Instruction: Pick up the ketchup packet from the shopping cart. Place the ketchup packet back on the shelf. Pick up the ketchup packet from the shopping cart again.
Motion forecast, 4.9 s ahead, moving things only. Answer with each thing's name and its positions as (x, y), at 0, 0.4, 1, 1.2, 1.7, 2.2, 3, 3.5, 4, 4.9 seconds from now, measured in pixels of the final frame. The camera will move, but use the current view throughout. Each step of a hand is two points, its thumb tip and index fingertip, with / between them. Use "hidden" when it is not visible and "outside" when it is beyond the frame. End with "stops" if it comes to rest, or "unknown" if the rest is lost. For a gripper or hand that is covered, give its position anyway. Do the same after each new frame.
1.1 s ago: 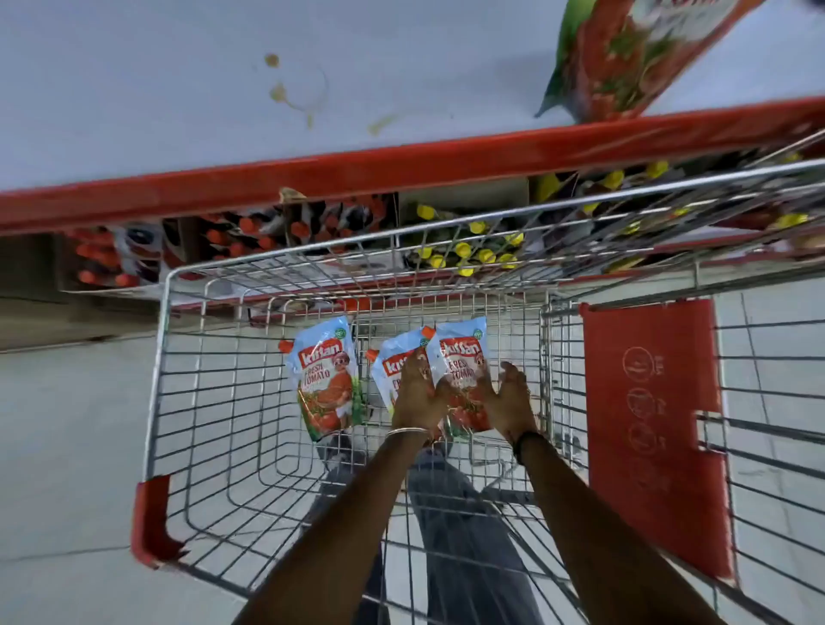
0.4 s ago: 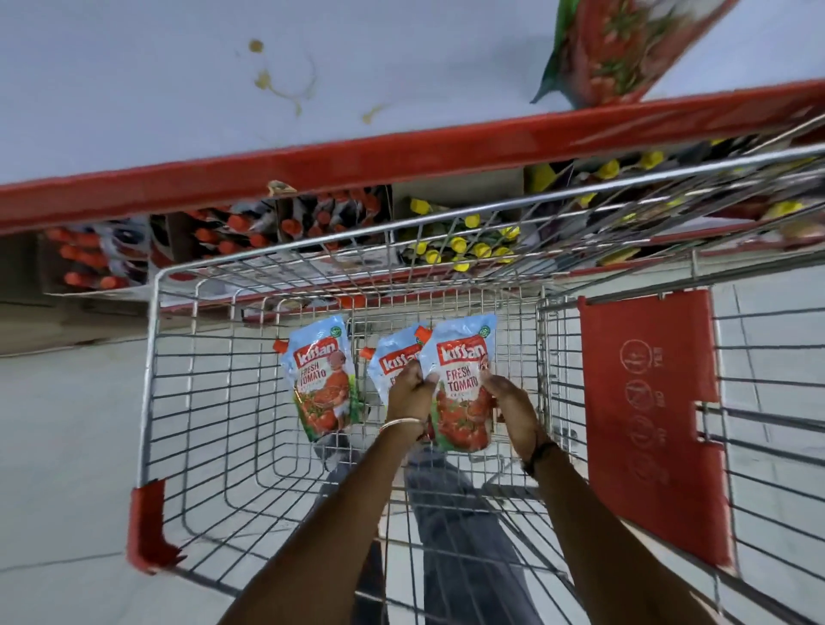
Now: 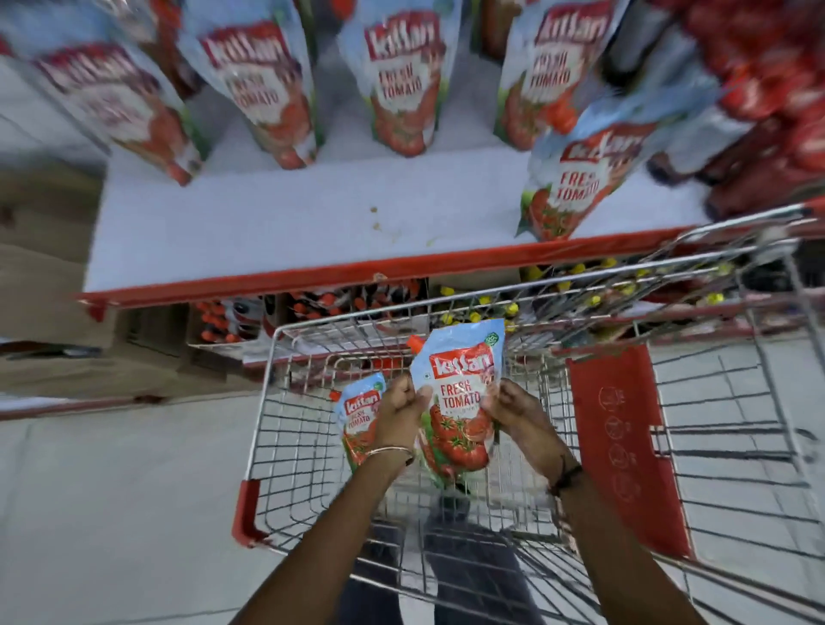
Kissan ketchup pouch: (459, 398) (432, 291) (425, 159) (433, 176) stops
Kissan ketchup pouch: (434, 428) (434, 428) (434, 428) (434, 428) (434, 428) (434, 428) (436, 434) (407, 415) (294, 292) (255, 205)
left hand: (436, 385)/(423, 387) (389, 283)/(369, 308) (377, 143)/(372, 154) (386, 166)/(377, 175) (387, 183)/(383, 179) (406, 378)/(396, 378) (425, 441)/(417, 442) (383, 427)/(380, 426) (260, 322)/(213, 308) (225, 222)/(193, 205)
right hand: (483, 402)/(473, 386) (455, 303)/(456, 287) (444, 170)/(449, 151) (449, 187)/(452, 167) (444, 202)/(448, 188) (459, 383)/(459, 375) (450, 441)/(452, 440) (428, 429)/(433, 421) (335, 307)/(347, 288) (298, 227)/(314, 215)

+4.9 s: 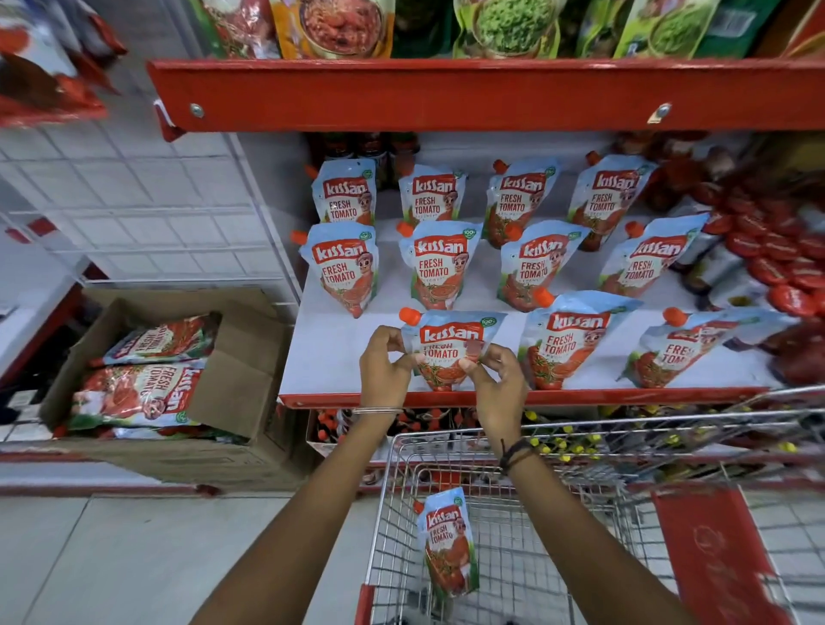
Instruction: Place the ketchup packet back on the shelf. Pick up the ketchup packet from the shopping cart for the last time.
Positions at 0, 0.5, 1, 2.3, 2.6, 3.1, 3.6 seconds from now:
Kissan ketchup pouch: (447, 541) (447, 541) (449, 532) (436, 505) (384, 449) (331, 348) (342, 352)
left hand: (417, 356)/(405, 345) (424, 424)/(413, 406) (452, 544)/(442, 549) (428, 520)/(410, 511) (361, 470)/(346, 456) (310, 356)/(290, 344) (323, 360)/(310, 348)
right hand: (466, 363)/(476, 355) (483, 440)/(492, 418) (477, 540)/(477, 544) (457, 511)/(465, 502) (405, 458)/(415, 451) (350, 347)/(365, 337) (360, 355)/(374, 346)

